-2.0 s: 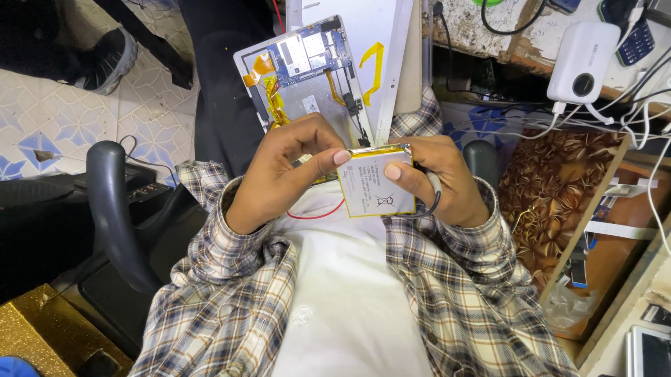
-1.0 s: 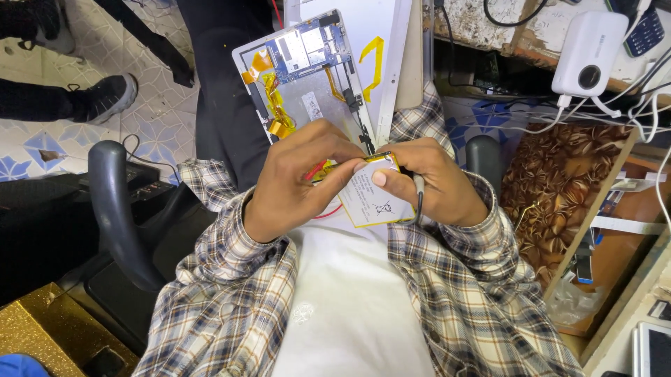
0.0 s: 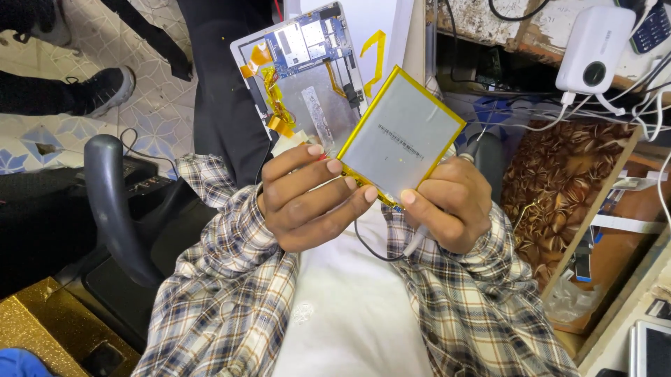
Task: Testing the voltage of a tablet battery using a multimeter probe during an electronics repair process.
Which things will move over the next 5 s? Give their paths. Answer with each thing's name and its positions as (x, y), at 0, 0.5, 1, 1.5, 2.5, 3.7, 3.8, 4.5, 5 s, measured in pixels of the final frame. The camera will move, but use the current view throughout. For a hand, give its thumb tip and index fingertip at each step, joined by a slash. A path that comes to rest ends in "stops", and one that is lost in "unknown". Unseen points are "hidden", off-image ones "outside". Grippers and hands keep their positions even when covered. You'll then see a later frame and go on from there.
silver tablet battery with yellow edges: (399, 136) (408, 127) (406, 125) (395, 127) (353, 126) (359, 186) (356, 185) (349, 189) (339, 187)
grey multimeter probe with black lead: (425, 228) (422, 224) (416, 223) (413, 224) (413, 195) (410, 192) (409, 192) (402, 189) (397, 198)
left hand: (367, 180)/(368, 192) (378, 176)/(386, 175) (369, 170)/(379, 177) (369, 179)/(373, 185) (326, 142)/(327, 127) (345, 161)/(338, 161) (341, 161)/(338, 158) (348, 163)/(348, 149) (338, 160)/(331, 164)
right hand: (405, 198)/(403, 196) (409, 195)/(405, 189) (402, 184)/(400, 189) (399, 194)/(393, 189) (383, 155)/(385, 139) (372, 180)/(374, 176) (370, 181)/(373, 177) (362, 174)/(368, 177) (357, 185)/(357, 180)

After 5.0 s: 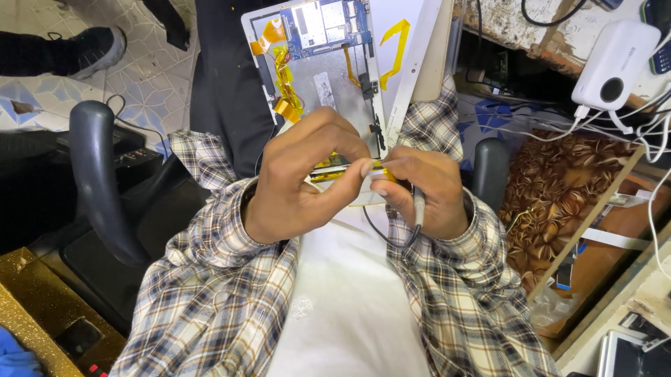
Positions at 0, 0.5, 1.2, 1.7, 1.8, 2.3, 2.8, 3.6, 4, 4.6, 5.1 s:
silver tablet battery with yellow edges: (362, 185) (362, 187) (372, 178) (386, 187) (386, 187) (378, 185) (383, 179) (381, 184) (382, 180) (407, 170) (407, 175)
grey multimeter probe with black lead: (418, 201) (425, 186) (430, 187) (435, 190) (434, 190) (429, 184) (434, 178) (431, 182) (436, 174) (462, 170) (454, 184)
left hand: (369, 159)/(360, 162) (354, 153)/(356, 143) (368, 155)/(354, 144) (387, 165)/(372, 158) (388, 158)/(367, 159) (366, 155)/(361, 158) (355, 153)/(354, 151) (358, 153)/(358, 157) (365, 141)/(363, 151) (388, 141)/(400, 131) (385, 143)/(393, 133)
right hand: (378, 184)/(376, 179) (387, 171)/(378, 172) (393, 164)/(386, 171) (396, 167)/(385, 163) (396, 168)/(385, 163) (391, 163)/(379, 161) (397, 154)/(386, 152) (391, 161)/(382, 160) (397, 151)/(389, 156) (435, 134)/(419, 136) (430, 143)/(417, 139)

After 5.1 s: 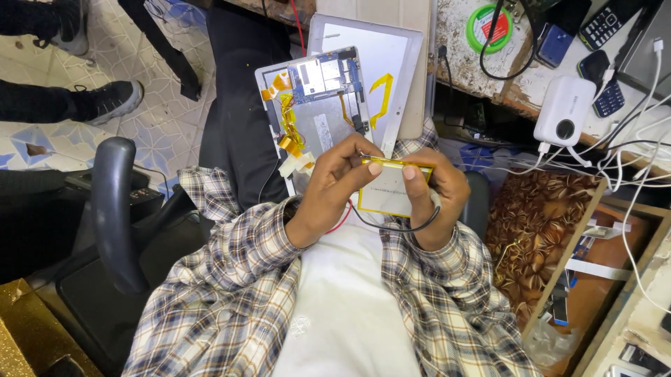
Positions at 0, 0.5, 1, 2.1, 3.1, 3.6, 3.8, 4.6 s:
silver tablet battery with yellow edges: (393, 188) (386, 192) (404, 192) (391, 189) (363, 165) (366, 155) stops
grey multimeter probe with black lead: (434, 198) (432, 193) (452, 189) (440, 183) (417, 146) (421, 134) (440, 139) (435, 173)
left hand: (375, 163)/(381, 157) (376, 168)/(377, 166) (394, 181)/(396, 175) (385, 169)/(387, 169) (357, 134)/(358, 143) (332, 131)/(333, 127) (315, 152)/(308, 154) (322, 203)/(334, 190)
right hand: (412, 163)/(401, 162) (387, 174)/(393, 158) (416, 160)/(413, 175) (402, 156)/(404, 176) (383, 140)/(384, 145) (391, 128)/(406, 121) (425, 121)/(424, 135) (464, 178)/(422, 152)

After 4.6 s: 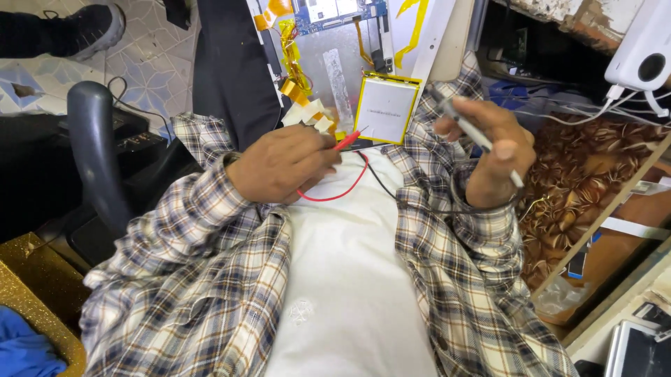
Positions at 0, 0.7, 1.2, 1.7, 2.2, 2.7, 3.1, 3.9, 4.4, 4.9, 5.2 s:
grey multimeter probe with black lead: (477, 136) (457, 136) (445, 128) (449, 129) stops
red multimeter probe: (342, 145) (352, 93) stops
left hand: (333, 170)/(347, 154) (342, 101)/(356, 93) (344, 105)/(357, 94) (344, 107)/(359, 94) (344, 108)/(359, 93) (349, 101)/(365, 91) stops
right hand: (518, 146)/(460, 105) (444, 107)/(425, 94) (410, 99)/(421, 96) (414, 99)/(422, 97) (414, 98)/(423, 95) stops

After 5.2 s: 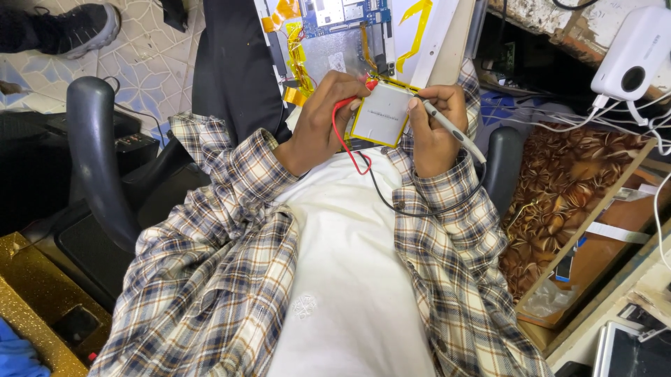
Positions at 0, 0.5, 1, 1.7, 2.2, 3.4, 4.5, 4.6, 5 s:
silver tablet battery with yellow edges: (382, 114) (381, 114) (381, 114) (383, 113) (382, 106) (402, 100) (415, 172) (416, 173) (430, 161)
grey multimeter probe with black lead: (449, 126) (449, 125) (449, 126) (450, 125) (447, 130) (477, 118) (473, 143) (472, 138) (468, 124)
red multimeter probe: (360, 92) (360, 92) (360, 92) (361, 91) (353, 99) (348, 99) (385, 183) (385, 182) (375, 130)
opened tablet with exposed circuit board: (328, 58) (328, 58) (328, 58) (328, 58) (328, 58) (296, 51) (311, 66) stops
left hand: (354, 99)/(370, 90) (354, 99)/(370, 90) (354, 99)/(369, 91) (355, 99)/(371, 90) (349, 107)/(358, 96) (336, 100)/(351, 103) (417, 215)/(425, 188) (416, 213)/(421, 185) (395, 217)/(405, 194)
right hand: (418, 98)/(424, 96) (418, 98)/(424, 95) (419, 97)/(425, 95) (418, 98)/(424, 95) (430, 92)/(421, 76) (435, 92)/(447, 85) (445, 158)/(460, 148) (441, 154)/(456, 144) (451, 139)/(458, 127)

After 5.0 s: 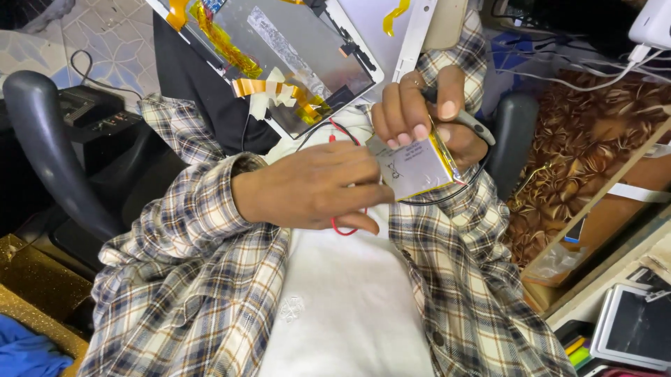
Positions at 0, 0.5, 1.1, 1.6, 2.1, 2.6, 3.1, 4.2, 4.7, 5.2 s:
silver tablet battery with yellow edges: (414, 164) (431, 173) (422, 182) (419, 182) (412, 183) (410, 160) (428, 154) (436, 145) (431, 145) (425, 146)
grey multimeter probe with black lead: (461, 116) (446, 124) (417, 132) (415, 131) (410, 129) (450, 130) (493, 142) (507, 147) (498, 146) (492, 141)
red multimeter probe: (332, 147) (312, 138) (312, 138) (312, 138) (312, 138) hidden hidden hidden hidden hidden
left hand: (375, 229)/(389, 197) (332, 276)/(391, 269) (409, 158)/(428, 160) (418, 169)/(424, 158) (408, 158)/(408, 151) (407, 167)/(408, 157) (394, 163)/(407, 160) (396, 141)/(389, 137) (390, 143)/(389, 128) (381, 126)/(383, 122)
right hand: (440, 135)/(447, 121) (428, 146)/(423, 138) (391, 146)/(371, 138) (388, 144)/(369, 137) (347, 108)/(382, 119) (406, 127)/(401, 107) (439, 120)/(453, 99) (466, 112)/(487, 97) (454, 108)/(469, 94) (450, 108)/(464, 90)

